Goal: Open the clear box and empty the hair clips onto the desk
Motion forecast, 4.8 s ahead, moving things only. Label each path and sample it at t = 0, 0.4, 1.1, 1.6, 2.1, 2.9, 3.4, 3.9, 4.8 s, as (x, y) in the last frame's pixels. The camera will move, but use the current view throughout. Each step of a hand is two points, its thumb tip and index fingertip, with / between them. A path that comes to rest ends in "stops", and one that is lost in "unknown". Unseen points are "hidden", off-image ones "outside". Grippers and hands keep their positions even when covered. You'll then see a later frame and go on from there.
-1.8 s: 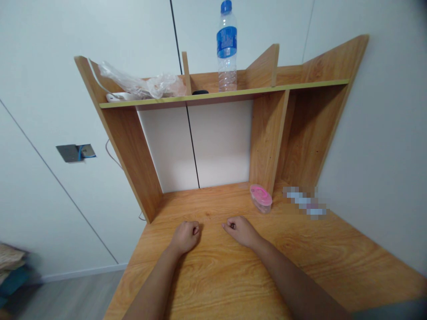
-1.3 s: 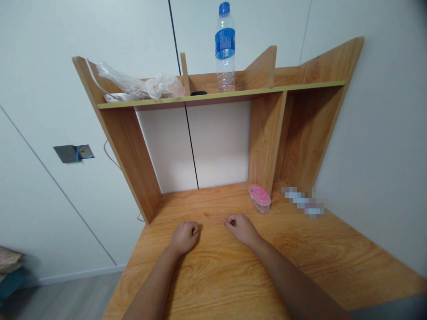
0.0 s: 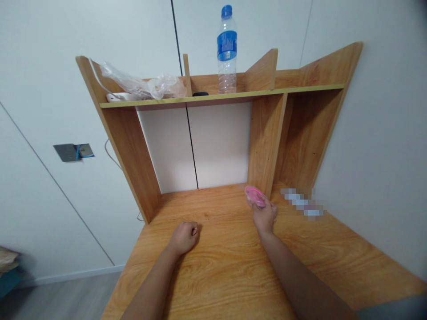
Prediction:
clear plastic box: (256, 199) (220, 212) (209, 225) (210, 223) (210, 223) (210, 225) (209, 226) (209, 224) (211, 219)
pink oval tray: (255, 196) (220, 205) (208, 219) stops
left hand: (195, 233)/(192, 237) (201, 223)/(197, 224) (207, 236)/(203, 213) (211, 235)/(205, 214) (211, 236)/(206, 213) (216, 239)/(206, 221) (214, 240)/(207, 221) unknown
right hand: (254, 202)/(259, 196) (229, 213)/(225, 203) (220, 225)/(214, 213) (218, 228)/(215, 211) (221, 227)/(214, 212) (223, 231)/(211, 212) (225, 232)/(212, 213) (217, 227)/(213, 211) (218, 222)/(222, 203)

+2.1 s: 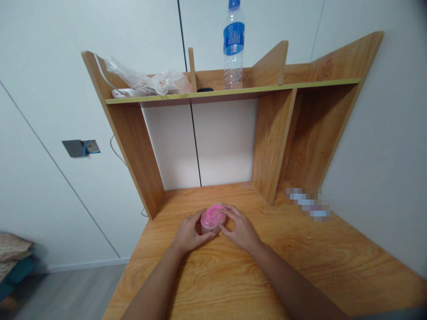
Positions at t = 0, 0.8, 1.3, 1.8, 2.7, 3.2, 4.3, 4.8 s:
right hand: (224, 225)/(218, 210) (226, 229)/(215, 210) (228, 231)/(216, 211) (221, 225)/(217, 209) (221, 220)/(225, 201) (220, 224)/(221, 204) stops

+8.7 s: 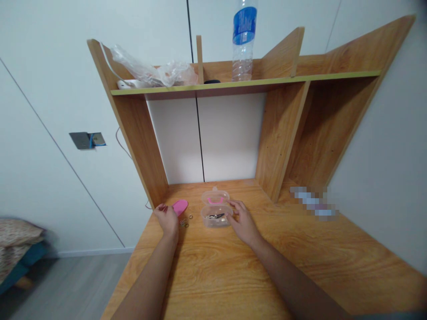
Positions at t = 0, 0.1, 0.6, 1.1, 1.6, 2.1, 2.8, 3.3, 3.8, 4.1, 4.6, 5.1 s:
clear plastic box: (217, 212) (217, 212) (215, 211) (212, 214) (211, 218) (209, 217) (208, 219) (208, 214) (220, 214) (219, 210) (215, 208) (215, 208)
bunch of black and metal hair clips: (216, 216) (216, 216) (214, 216) (212, 217) (211, 222) (208, 228) (208, 238) stops
left hand: (171, 206)/(164, 205) (171, 205)/(165, 204) (183, 203)/(185, 199) (199, 207)/(203, 214) (197, 210)/(203, 205) (197, 214)/(206, 209) (194, 217)/(202, 210) (194, 211)/(198, 201) (216, 234)/(214, 207) (213, 224)/(211, 209) (209, 214)/(206, 206) (208, 215)/(204, 206)
right hand: (228, 213)/(226, 201) (227, 213)/(226, 201) (222, 220)/(222, 203) (219, 229)/(216, 207) (224, 216)/(228, 212) (221, 224)/(218, 210) (217, 233)/(217, 214) (220, 225)/(221, 209) (234, 205)/(228, 209) (234, 205)/(230, 206) (225, 217)/(226, 202) (226, 217)/(224, 203)

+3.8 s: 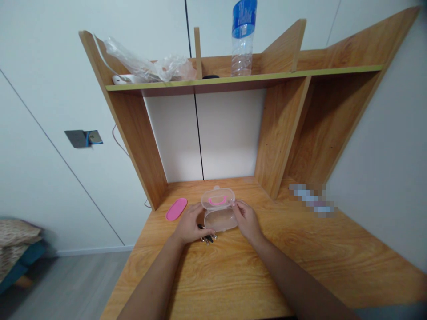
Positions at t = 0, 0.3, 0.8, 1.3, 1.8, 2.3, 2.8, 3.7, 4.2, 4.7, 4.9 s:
clear plastic box: (220, 212) (219, 208) (215, 206) (214, 206) (214, 204) stops
gold hair clip: hidden hidden hidden hidden hidden hidden hidden (217, 231) (203, 214) (207, 214) (209, 216)
gold hair clip: hidden hidden hidden hidden hidden hidden hidden (218, 235) (214, 235) (215, 231) (216, 225)
left hand: (215, 232)/(214, 205) (213, 222)/(210, 207) (208, 212)/(206, 204) (207, 213)/(203, 204) (206, 212)/(202, 205) (197, 209)/(199, 204) (210, 232)/(207, 227) (216, 231)/(211, 233) (207, 218)/(206, 212) (209, 216)/(208, 212) (209, 218)/(209, 212)
right hand: (233, 203)/(227, 206) (233, 203)/(229, 203) (225, 214)/(225, 200) (226, 215)/(223, 201) (227, 212)/(225, 199) (227, 212)/(225, 199) (229, 211)/(226, 199) (230, 209)/(225, 205) (219, 236)/(219, 233) (219, 231)/(217, 230) (220, 228)/(216, 223)

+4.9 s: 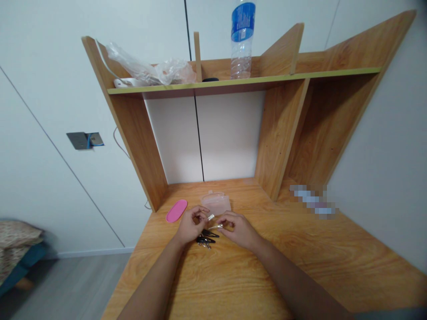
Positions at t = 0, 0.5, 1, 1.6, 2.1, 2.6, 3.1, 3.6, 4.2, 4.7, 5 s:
gold hair clip: (209, 218) (213, 219) (208, 212) (210, 212) (211, 215) (212, 217) (211, 212) (210, 210) (212, 210) (205, 209) (208, 210)
gold hair clip: (216, 227) (217, 221) (225, 216) (224, 218) (221, 216) (220, 218) (222, 212) (222, 208) (222, 212) stops
left hand: (209, 220)/(209, 213) (215, 224)/(214, 216) (212, 216)/(210, 208) (215, 223)/(212, 208) (217, 229)/(214, 206) (217, 229)/(214, 209) (213, 221)/(210, 205) (211, 215)/(208, 203) (212, 215)/(209, 209) (210, 213)/(208, 212) (212, 215)/(210, 215)
right hand: (220, 230)/(216, 225) (221, 223)/(216, 217) (223, 217)/(222, 214) (222, 216)/(220, 210) (219, 228)/(218, 207) (217, 229)/(218, 208) (223, 218)/(220, 210) (223, 215)/(221, 201) (221, 220)/(220, 206) (219, 224)/(219, 205) (218, 227)/(219, 206)

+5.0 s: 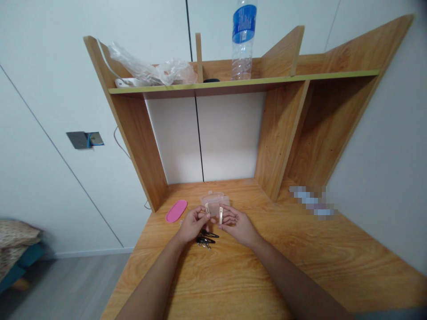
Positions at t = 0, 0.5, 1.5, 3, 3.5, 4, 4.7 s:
gold hair clip: (208, 210) (213, 217) (215, 220) (213, 222) (213, 222) (215, 224) (214, 213)
gold hair clip: (221, 215) (220, 217) (218, 221) (219, 222) (217, 222) (219, 224) (216, 213)
left hand: (212, 215)/(210, 215) (216, 226)/(214, 222) (219, 231)/(218, 226) (220, 227)/(218, 226) (218, 226)/(217, 227) (217, 228)/(216, 230) (211, 216)/(214, 216)
right hand: (219, 227)/(219, 206) (218, 229)/(218, 208) (217, 233)/(216, 213) (219, 226)/(217, 225) (221, 227)/(216, 224) (216, 230)/(213, 222) (226, 213)/(225, 199)

